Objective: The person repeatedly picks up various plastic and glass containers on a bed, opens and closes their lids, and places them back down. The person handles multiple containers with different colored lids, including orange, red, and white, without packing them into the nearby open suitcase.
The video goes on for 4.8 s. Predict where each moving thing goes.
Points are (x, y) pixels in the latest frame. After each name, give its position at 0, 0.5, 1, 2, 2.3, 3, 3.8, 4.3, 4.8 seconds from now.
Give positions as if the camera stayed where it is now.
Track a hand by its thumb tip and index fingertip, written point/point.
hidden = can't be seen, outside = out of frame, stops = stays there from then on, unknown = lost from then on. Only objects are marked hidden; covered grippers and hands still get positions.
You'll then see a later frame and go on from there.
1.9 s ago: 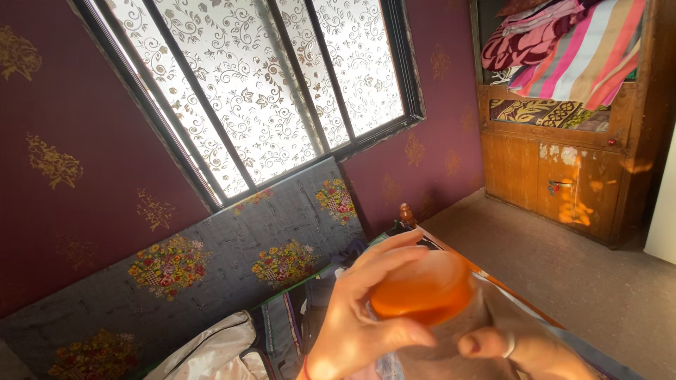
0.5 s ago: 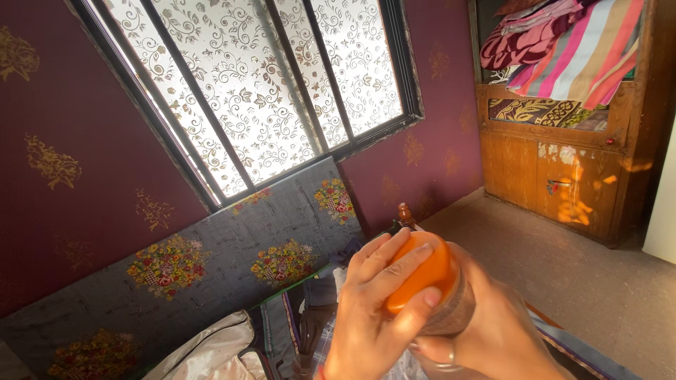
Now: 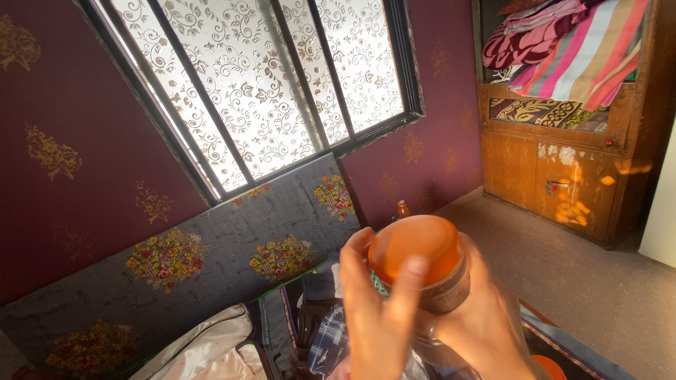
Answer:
orange jar lid: (414, 249) (428, 254) (426, 243) (423, 249) (441, 275) (423, 241) (415, 243) (425, 245) (419, 254)
large clear plastic jar: (438, 306) (442, 335) (456, 302) (454, 324) (461, 350) (450, 319) (439, 308) (438, 315) (441, 325)
left hand: (418, 259)/(372, 233) (405, 271)/(396, 206) (441, 247)/(382, 219) (434, 275)/(390, 218) (386, 272)/(412, 218) (436, 276)/(391, 215) (445, 270)/(380, 224) (416, 272)/(384, 218) (436, 284)/(394, 228)
right hand: (401, 310)/(454, 232) (454, 311)/(435, 244) (422, 299)/(465, 225) (438, 311)/(451, 232) (487, 328)/(443, 251) (435, 298)/(447, 233) (420, 292)/(459, 213) (424, 294)/(447, 218) (427, 309)/(453, 218)

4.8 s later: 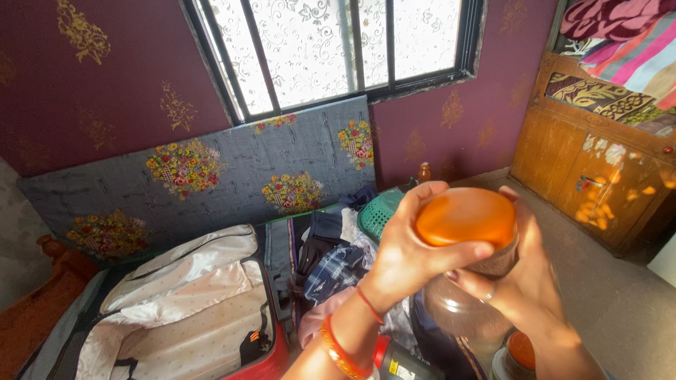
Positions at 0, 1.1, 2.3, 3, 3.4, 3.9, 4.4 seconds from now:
orange jar lid: (466, 218) (465, 220) (477, 247) (446, 312) (439, 335) (428, 336) (437, 334)
large clear plastic jar: (465, 292) (465, 291) (471, 318) (450, 357) (444, 370) (430, 365) (434, 349)
left hand: (483, 252)/(441, 187) (501, 246)/(457, 197) (505, 281)/(468, 218) (439, 311)/(427, 300) (432, 340)/(421, 318) (428, 348)/(414, 326) (369, 363)/(369, 357)
right hand: (455, 275)/(507, 190) (442, 287)/(507, 196) (458, 305)/(490, 213) (447, 338)/(460, 288) (445, 354)/(451, 322) (432, 358)/(440, 323) (397, 379)/(393, 342)

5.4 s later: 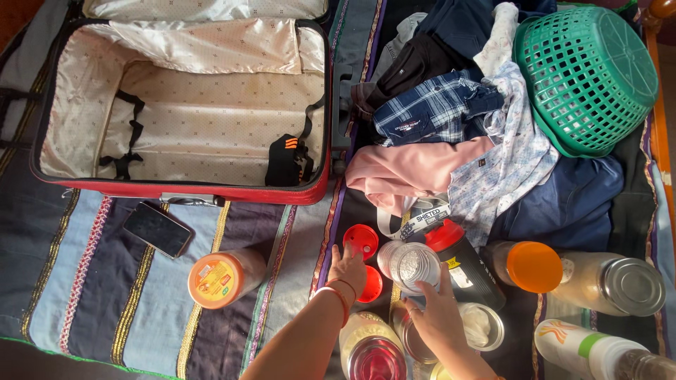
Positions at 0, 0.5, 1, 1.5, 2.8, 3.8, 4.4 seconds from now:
clear textured water bottle: (408, 265) (406, 270) (379, 349) outside outside outside outside
red bottle lid with white flip cap: (360, 241) (340, 246) (386, 314) (388, 348) outside hidden hidden
left hand: (357, 276)/(357, 264) (328, 240)/(323, 226) (365, 302)/(374, 280) (367, 353)/(372, 320) unknown
right hand: (407, 301)/(417, 282) (409, 288)/(420, 286) outside/(415, 379) outside/(442, 379) outside unknown

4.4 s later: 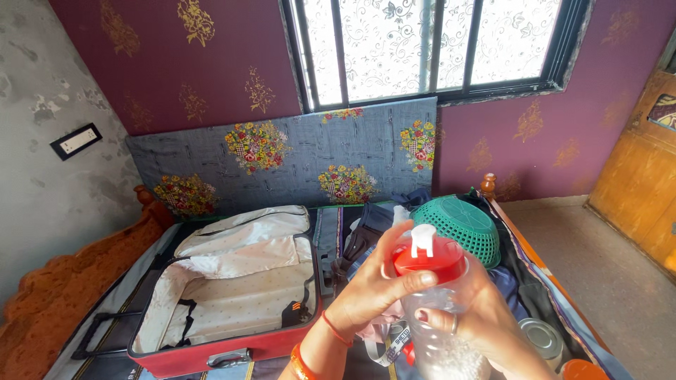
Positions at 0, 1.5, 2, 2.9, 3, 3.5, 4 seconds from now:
clear textured water bottle: (441, 327) (440, 335) (449, 333) (433, 334) (429, 335) (419, 340) (420, 361)
red bottle lid with white flip cap: (428, 255) (449, 263) (446, 257) (443, 253) (438, 252) (432, 255) (416, 284)
left hand: (431, 281)/(420, 226) (449, 302)/(445, 238) (481, 295)/(430, 217) (472, 286)/(422, 223) (468, 285)/(418, 220) (456, 291)/(416, 223) (419, 332)/(420, 246)
right hand: (427, 317)/(438, 245) (454, 330)/(448, 246) (423, 304)/(451, 237) (426, 322)/(448, 242) (422, 318)/(443, 243) (423, 324)/(439, 243) (445, 349)/(428, 274)

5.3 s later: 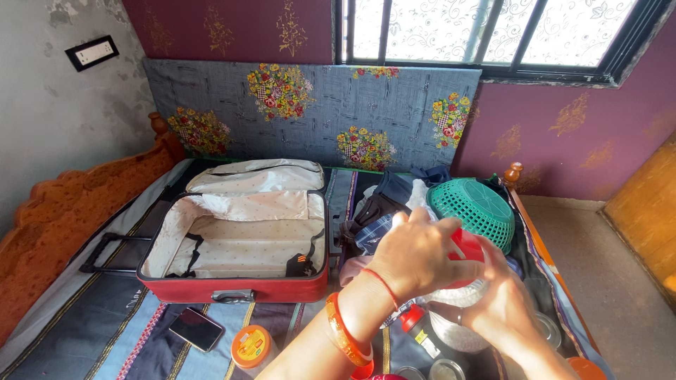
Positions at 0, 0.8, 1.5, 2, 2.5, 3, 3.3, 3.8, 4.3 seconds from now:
clear textured water bottle: (461, 311) (461, 319) (458, 324) (410, 305) (357, 320) (355, 335) (351, 326) stops
red bottle lid with white flip cap: (463, 256) (462, 261) (460, 263) (413, 263) (363, 302) (356, 318) (355, 308) stops
plain red jar lid: (362, 368) (362, 368) (362, 368) (362, 368) (362, 368) (362, 368) (362, 368) (362, 368) (364, 354)
left hand: (478, 277)/(453, 232) (481, 289)/(450, 215) (469, 300)/(447, 222) (402, 294)/(385, 235) (347, 310)/(342, 279) (345, 326)/(340, 299) (336, 354)/(340, 342) outside/(349, 378) (363, 368)/(367, 359)
right hand: (429, 307)/(470, 234) (436, 311)/(482, 238) (436, 312)/(476, 242) (397, 304)/(416, 240) (361, 321)/(373, 278) (356, 327)/(364, 294) (365, 330)/(375, 302) outside/(440, 344) outside/(450, 350)

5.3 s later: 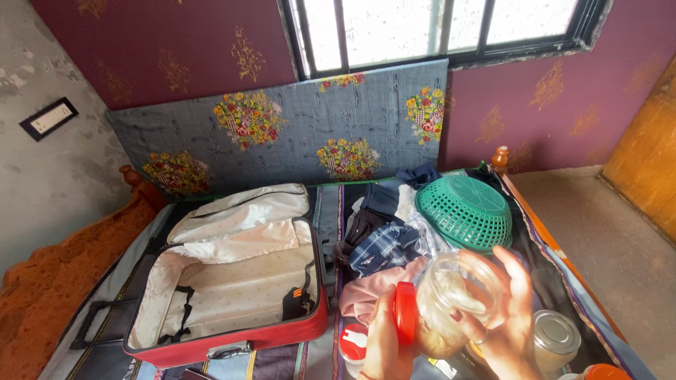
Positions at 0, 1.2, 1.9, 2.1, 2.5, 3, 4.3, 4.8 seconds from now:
plain red jar lid: (406, 315) (459, 275) (446, 280) (439, 283) (449, 289) (431, 302) (440, 311) (451, 297)
small clear jar: (459, 297) (478, 316) (467, 337) (458, 337) (465, 334) (457, 337) (468, 339) (466, 340)
left hand: (389, 290)/(411, 286) (501, 305)/(457, 250) (469, 288)/(425, 273) (461, 285)/(419, 277) (471, 297)/(438, 274) (465, 308)/(435, 279) (459, 349)/(466, 291) (477, 328)/(466, 266)
right hand: (452, 315)/(498, 251) (434, 326)/(452, 277) (441, 358)/(466, 284) (439, 361)/(463, 284) (440, 366)/(470, 275) (445, 365)/(464, 279) (450, 371)/(471, 280) (440, 354)/(465, 280)

